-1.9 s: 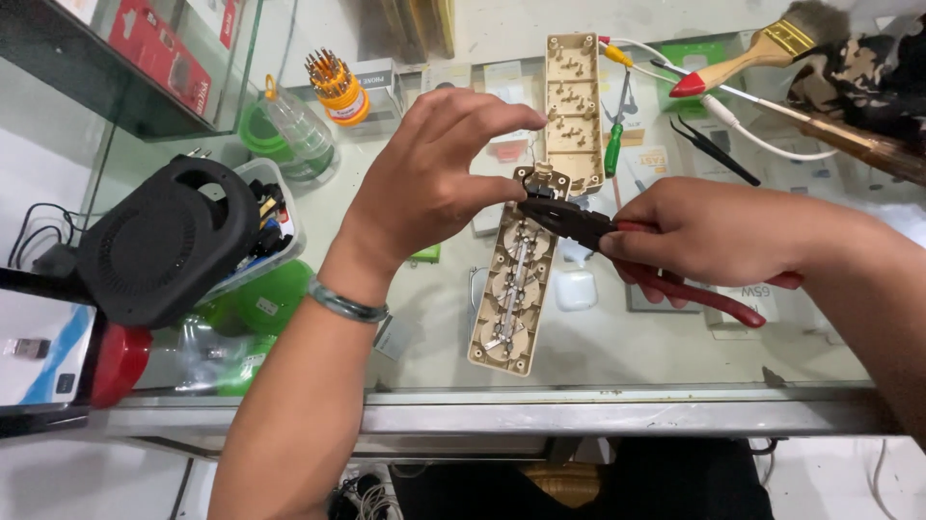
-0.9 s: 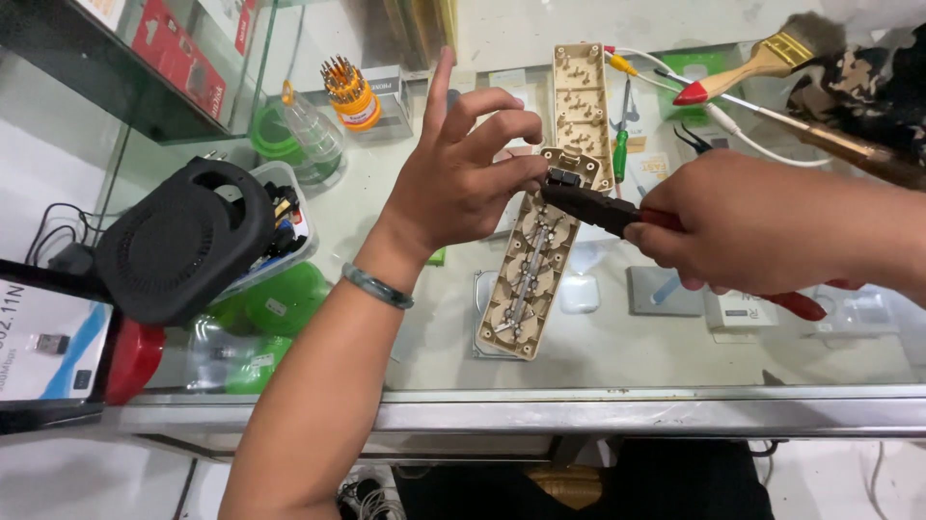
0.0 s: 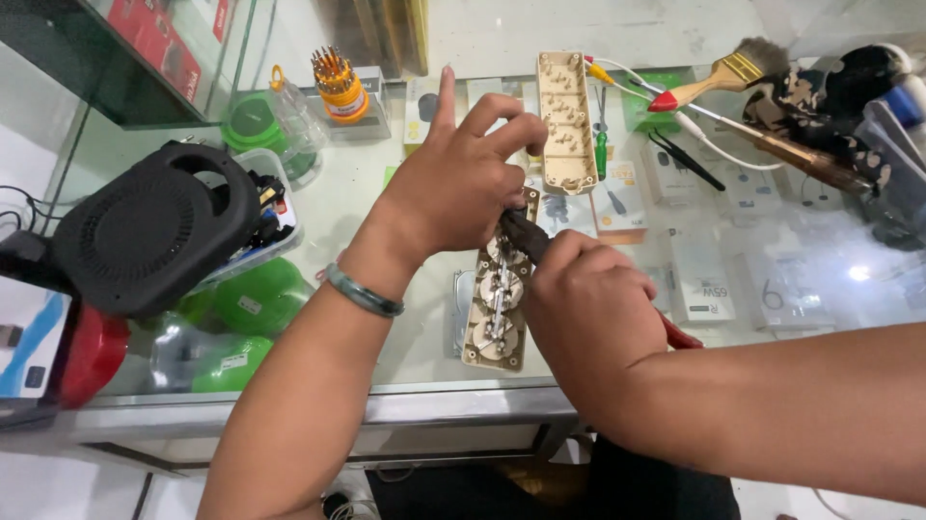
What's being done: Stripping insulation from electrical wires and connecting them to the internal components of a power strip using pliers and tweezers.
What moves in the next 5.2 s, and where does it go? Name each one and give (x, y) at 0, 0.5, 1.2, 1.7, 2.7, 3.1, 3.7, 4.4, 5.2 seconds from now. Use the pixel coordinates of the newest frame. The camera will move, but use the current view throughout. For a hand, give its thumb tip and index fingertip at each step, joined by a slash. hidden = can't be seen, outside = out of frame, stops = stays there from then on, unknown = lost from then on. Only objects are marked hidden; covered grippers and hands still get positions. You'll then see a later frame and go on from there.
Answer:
beige power strip body with metal contacts and black switch: (501, 285) (506, 292) (528, 309) (542, 314) (631, 251) (617, 243) (616, 240) (617, 240) (627, 237)
red-handled pliers: (572, 272) (588, 259) (599, 275) (616, 297) (694, 330) (674, 356) (672, 360) stops
left hand: (519, 186)/(502, 191) (470, 197)/(493, 165) (530, 233)/(527, 237) (537, 238)/(532, 240) (606, 273)/(591, 267) (610, 278)/(594, 275) (610, 268)/(595, 268) (611, 268)/(589, 272) (623, 271)/(593, 271)
right hand: (586, 280)/(602, 267) (582, 272)/(618, 283) (605, 288)/(624, 293) (623, 301)/(619, 303) (740, 341)/(729, 361) (689, 376)/(690, 392) (683, 378)/(688, 396) (695, 386)/(684, 405) (704, 388)/(699, 414)

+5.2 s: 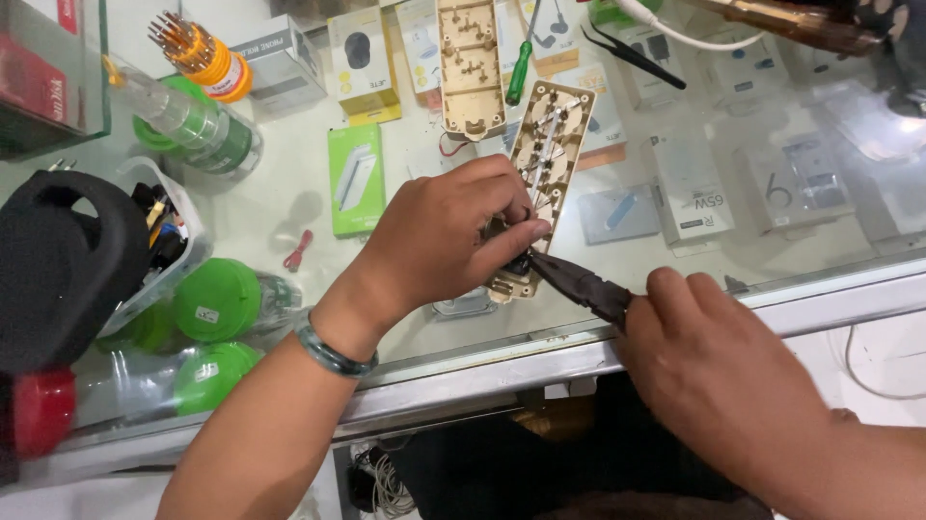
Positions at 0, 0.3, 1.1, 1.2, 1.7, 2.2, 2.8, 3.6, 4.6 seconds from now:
beige power strip body with metal contacts and black switch: (544, 185) (546, 184) (571, 176) (575, 178) (596, 206) (571, 160) (551, 173) (565, 186) (572, 167)
red-handled pliers: (637, 312) (637, 308) (646, 291) (645, 294) (689, 232) (640, 201) (605, 185) (592, 118) (740, 144)
left hand: (545, 227)/(513, 232) (544, 234)/(538, 234) (554, 266)/(575, 251) (555, 267)/(565, 260) (522, 252)/(566, 195) (527, 217)/(530, 166) (512, 216)/(521, 134) (507, 165)/(480, 164) (486, 147)/(468, 157)
right hand: (669, 334)/(665, 362) (620, 334)/(662, 341) (645, 305)/(728, 350) (644, 298)/(711, 345) (649, 233)/(742, 276) (656, 292)/(660, 238) (688, 173)/(691, 191) (558, 126)/(670, 142) (753, 162)/(776, 147)

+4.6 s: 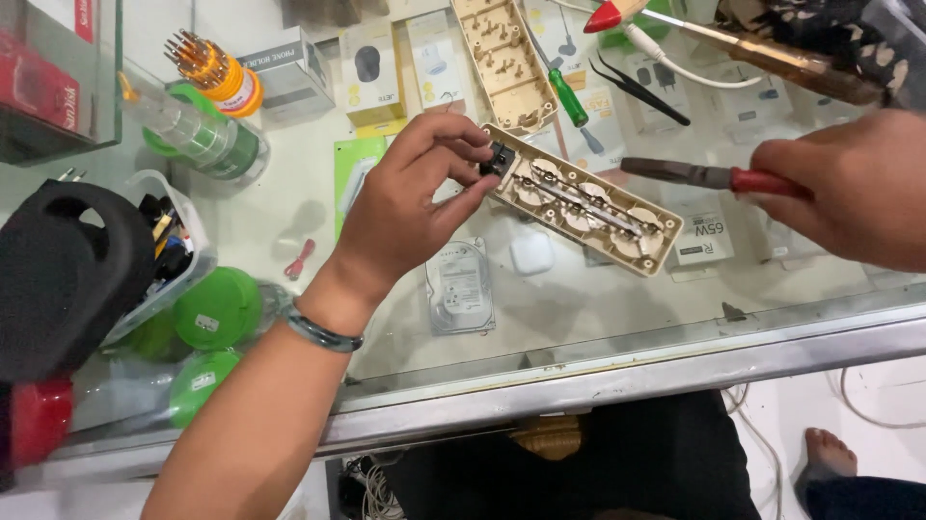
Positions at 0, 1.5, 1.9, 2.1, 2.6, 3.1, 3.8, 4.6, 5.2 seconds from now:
beige power strip body with metal contacts and black switch: (576, 202) (544, 211) (532, 223) (529, 238) (529, 238) (549, 211) (541, 216) stops
red-handled pliers: (741, 181) (646, 145) (698, 119) (499, 123) (558, 61) (609, 52) (603, 177) (592, 170) (581, 174)
left hand: (492, 179)/(474, 187) (482, 177)/(461, 179) (508, 224)/(504, 164) (478, 199)/(512, 197) (433, 194)/(487, 148) (486, 181)/(462, 169) (478, 180)/(465, 173) (480, 172)/(465, 169) (486, 175)/(466, 166)
right hand: (753, 199)/(777, 186) (641, 163)/(655, 142) (680, 153)/(670, 194) (505, 156)/(516, 189) (576, 106)/(564, 162) (602, 102)/(560, 65) (606, 196)/(645, 208) (578, 176)/(681, 200) (574, 174)/(676, 205)

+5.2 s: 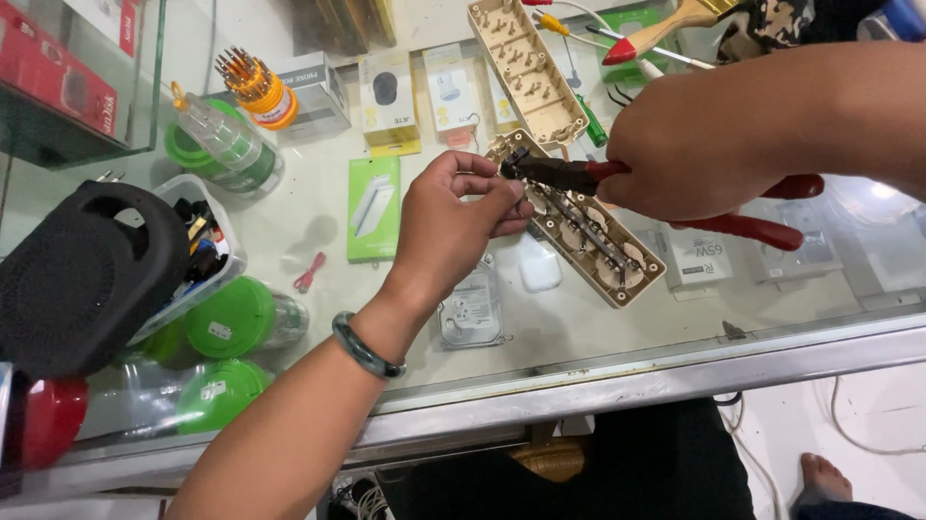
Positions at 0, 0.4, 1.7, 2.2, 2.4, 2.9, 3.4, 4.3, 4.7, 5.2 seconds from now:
beige power strip body with metal contacts and black switch: (576, 221) (578, 222) (582, 227) (582, 231) (583, 238) (558, 241) (470, 230) stops
red-handled pliers: (615, 179) (613, 188) (611, 198) (616, 230) (610, 231) (668, 225) (717, 155) (690, 199) (639, 213) (653, 196)
short black wire piece: hidden hidden hidden hidden hidden hidden (444, 168) (441, 169) (448, 165) (423, 148)
left hand: (520, 182)/(499, 174) (521, 185)/(502, 181) (517, 190)/(512, 185) (532, 203)/(527, 193) (519, 199)/(522, 190) (506, 190)/(504, 184) (465, 162)/(468, 159) (454, 167)/(475, 162) (466, 158)/(461, 179) (446, 138)/(447, 145)
right hand: (608, 180)/(705, 208) (592, 189)/(662, 219) (601, 189)/(676, 231) (592, 243)/(641, 246) (605, 235)/(669, 266) (660, 231)/(699, 260) (682, 194)/(711, 223) (682, 202)/(723, 210) (648, 206)/(675, 211) (652, 184)/(661, 182)

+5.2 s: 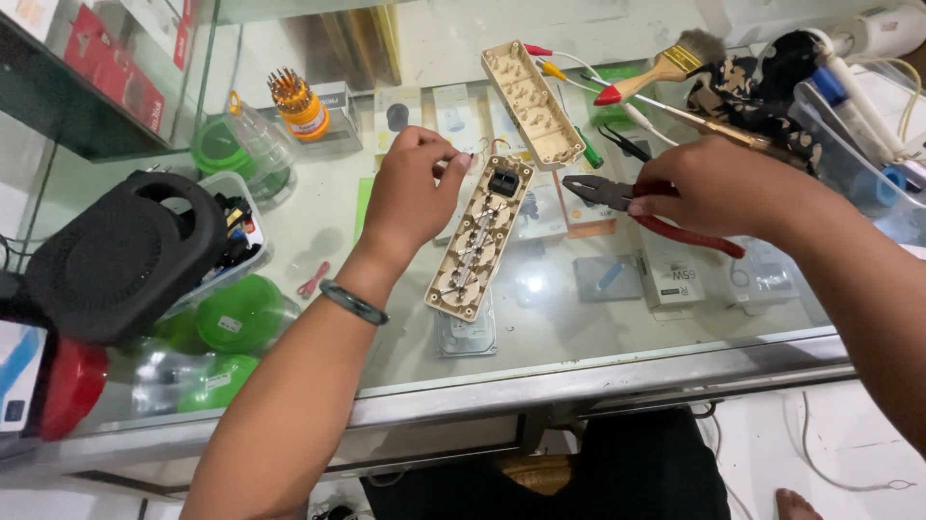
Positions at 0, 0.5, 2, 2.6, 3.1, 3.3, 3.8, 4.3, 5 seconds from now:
beige power strip body with metal contacts and black switch: (479, 237) (476, 240) (549, 173) (566, 190) (572, 169) (554, 144) (459, 221) (460, 246) (418, 161)
short black wire piece: (444, 165) (461, 161) stops
left hand: (466, 157)/(464, 164) (455, 163)/(463, 150) (552, 174)/(569, 164) (569, 234)/(566, 153) (559, 222)/(517, 104) (533, 189)/(365, 53) (562, 257)/(541, 151) (578, 273)/(551, 166) (524, 192)/(520, 127)
right hand: (639, 205)/(646, 205) (545, 175)/(536, 163) (697, 191)/(639, 138) (722, 222)/(628, 143) (703, 155)/(632, 120) (693, 146)/(624, 111) (615, 219)/(588, 157) (626, 221)/(608, 190) (807, 14)/(806, 52)

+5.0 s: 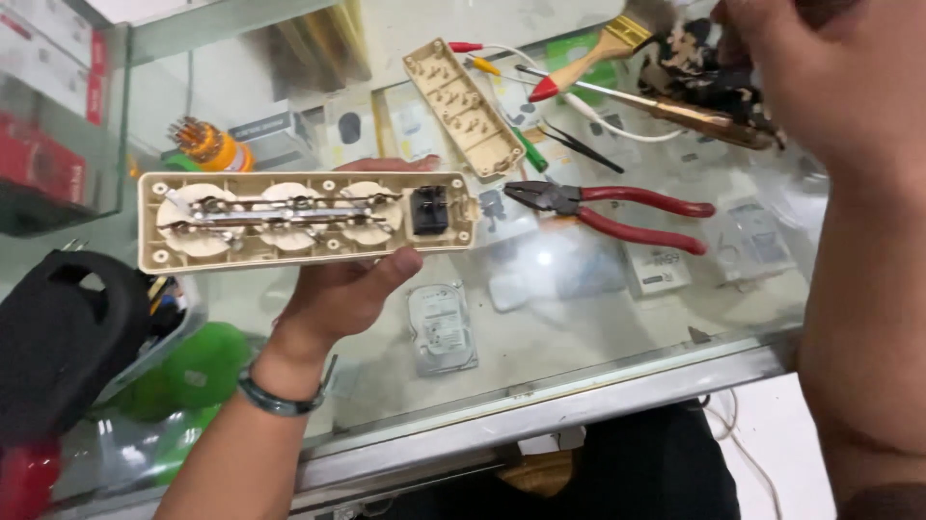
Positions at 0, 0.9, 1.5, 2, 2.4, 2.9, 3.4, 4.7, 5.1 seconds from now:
beige power strip body with metal contacts and black switch: (307, 221) (338, 268) (356, 312) (382, 331) (402, 335) (417, 343) (461, 367) (382, 363) (387, 355)
black curved tweezers: (583, 147) (618, 178) (545, 232) (551, 230) (546, 233) (539, 240) (558, 286) (599, 266) (569, 261)
left hand: (417, 248)/(409, 170) (452, 314)/(432, 212) (487, 320)/(427, 218) (501, 332)/(431, 217) (500, 305)/(442, 223) (503, 308)/(429, 248) (465, 322)/(458, 329) (515, 378)/(431, 251) (511, 374)/(437, 243)
right hand: outside/(744, 22) (624, 183)/(619, 173) (564, 242)/(551, 232) (563, 244)/(553, 224) (553, 245)/(550, 228) (558, 250)/(555, 243) (590, 279)/(580, 251) (643, 261)/(634, 232) (600, 271)/(589, 238)

